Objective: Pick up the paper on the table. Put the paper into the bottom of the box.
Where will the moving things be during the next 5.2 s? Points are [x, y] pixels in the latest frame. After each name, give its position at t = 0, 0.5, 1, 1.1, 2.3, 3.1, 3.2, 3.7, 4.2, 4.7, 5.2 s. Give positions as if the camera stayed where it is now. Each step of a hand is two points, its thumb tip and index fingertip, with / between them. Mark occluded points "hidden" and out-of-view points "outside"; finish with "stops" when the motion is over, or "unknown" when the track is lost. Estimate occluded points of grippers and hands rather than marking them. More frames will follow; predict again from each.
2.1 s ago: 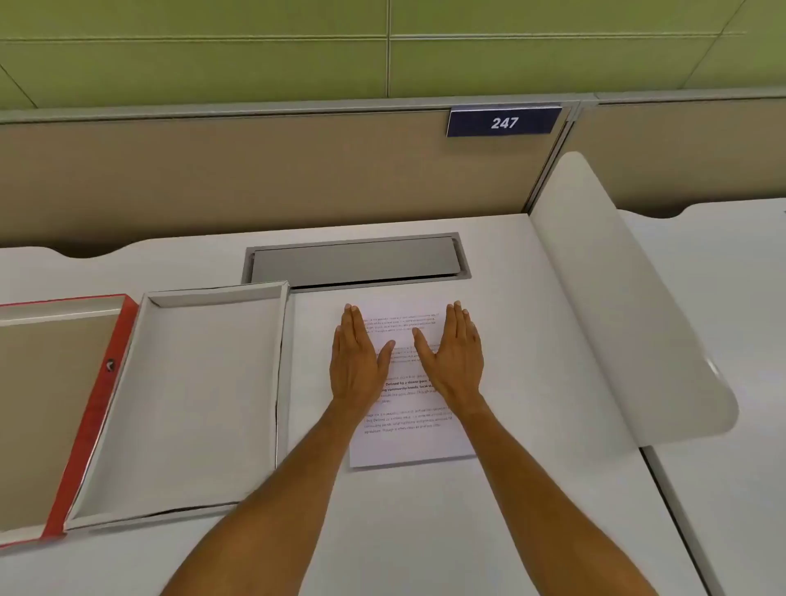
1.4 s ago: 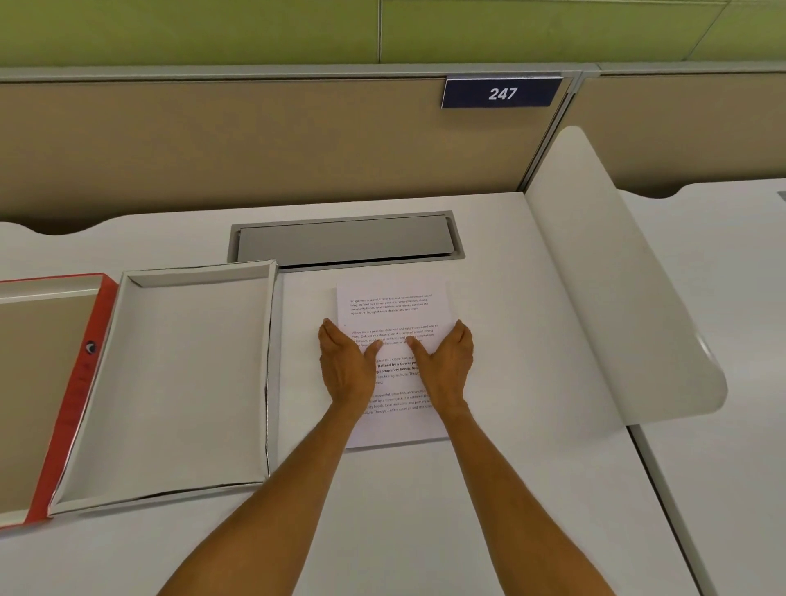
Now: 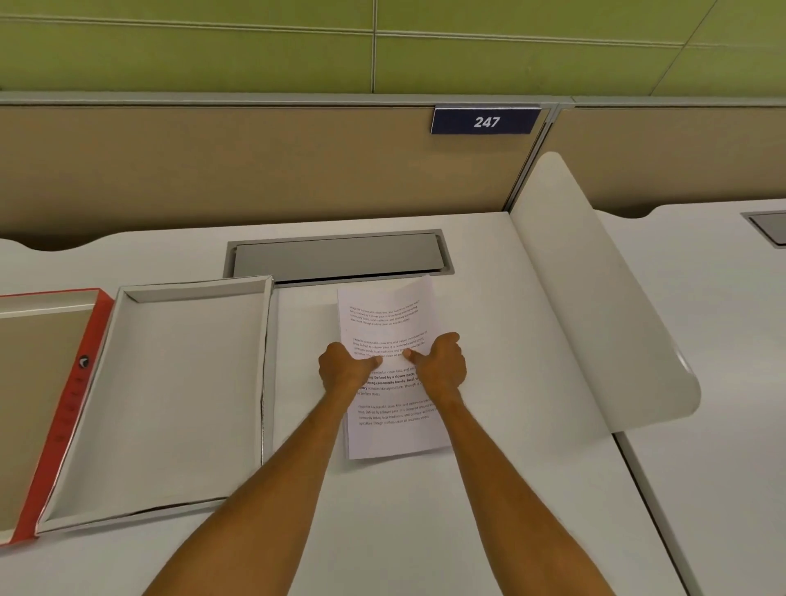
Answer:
stack of printed white paper: [393, 367] [413, 305] [408, 314] [409, 315] [337, 366] [172, 386] [173, 384] [180, 375] [185, 379] [184, 382] [179, 385]
left hand: [382, 358]/[363, 357] [389, 326]/[358, 317] [386, 336]/[349, 312] [388, 338]/[346, 310] [319, 351]/[299, 347] [147, 377]/[128, 372] [146, 374]/[126, 369] [153, 361]/[143, 357] [153, 368]/[145, 364] [148, 376]/[132, 368] [148, 380]/[128, 366]
right hand: [405, 349]/[440, 344] [427, 314]/[465, 310] [421, 329]/[466, 315] [418, 334]/[469, 314] [359, 349]/[397, 336] [191, 372]/[238, 347] [192, 370]/[238, 345] [201, 363]/[236, 342] [207, 370]/[242, 348] [204, 378]/[245, 359] [199, 375]/[246, 353]

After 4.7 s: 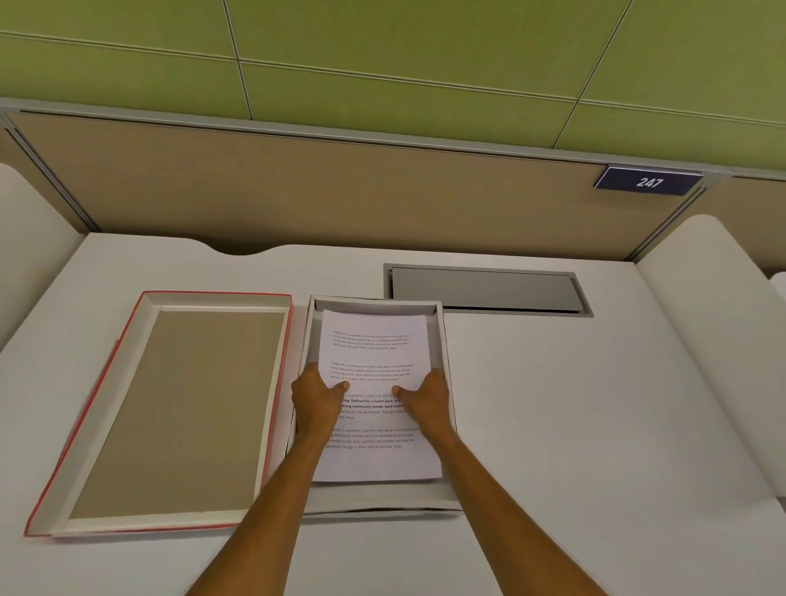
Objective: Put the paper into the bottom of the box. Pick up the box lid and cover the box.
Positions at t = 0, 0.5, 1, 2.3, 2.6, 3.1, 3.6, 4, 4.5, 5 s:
red-edged box lid: [184, 403] [184, 403] [184, 403] [184, 403] [184, 403] [184, 403] [196, 403] [161, 393] [206, 388] [251, 364]
left hand: [349, 383]/[331, 373] [353, 387]/[327, 371] [354, 391]/[328, 381] [379, 473]/[380, 461] [354, 426]/[356, 441] [152, 370]/[102, 355] [99, 420]/[88, 414] [49, 386]/[31, 375] [186, 372]/[125, 302] [192, 362]/[221, 390]
right hand: [393, 390]/[423, 377] [396, 388]/[426, 372] [389, 379]/[422, 354] [361, 345]/[369, 316] [353, 327]/[363, 298] [270, 359]/[301, 348] [277, 419]/[278, 419] [232, 387]/[249, 382] [157, 330]/[166, 339] [277, 316]/[271, 318]

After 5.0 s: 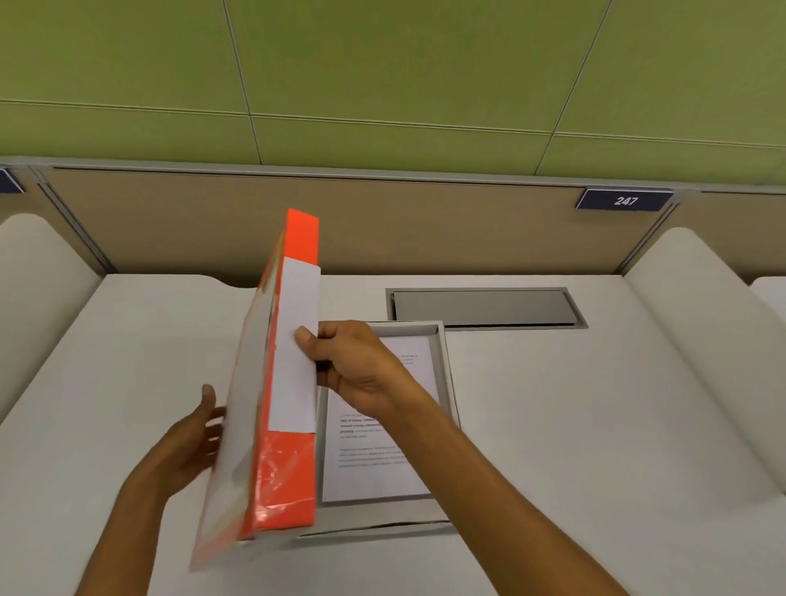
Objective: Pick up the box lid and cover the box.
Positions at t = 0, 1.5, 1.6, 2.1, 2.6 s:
red-edged box lid: [268, 387] [389, 418] stops
left hand: [215, 386]/[239, 414] [328, 394]/[308, 373] [328, 394]/[307, 376] [370, 400]/[343, 367] [367, 405]/[342, 375]
right hand: [298, 335]/[291, 339] [465, 403]/[453, 401] [466, 401]/[452, 406] [415, 396]/[438, 360] [411, 402]/[434, 367]

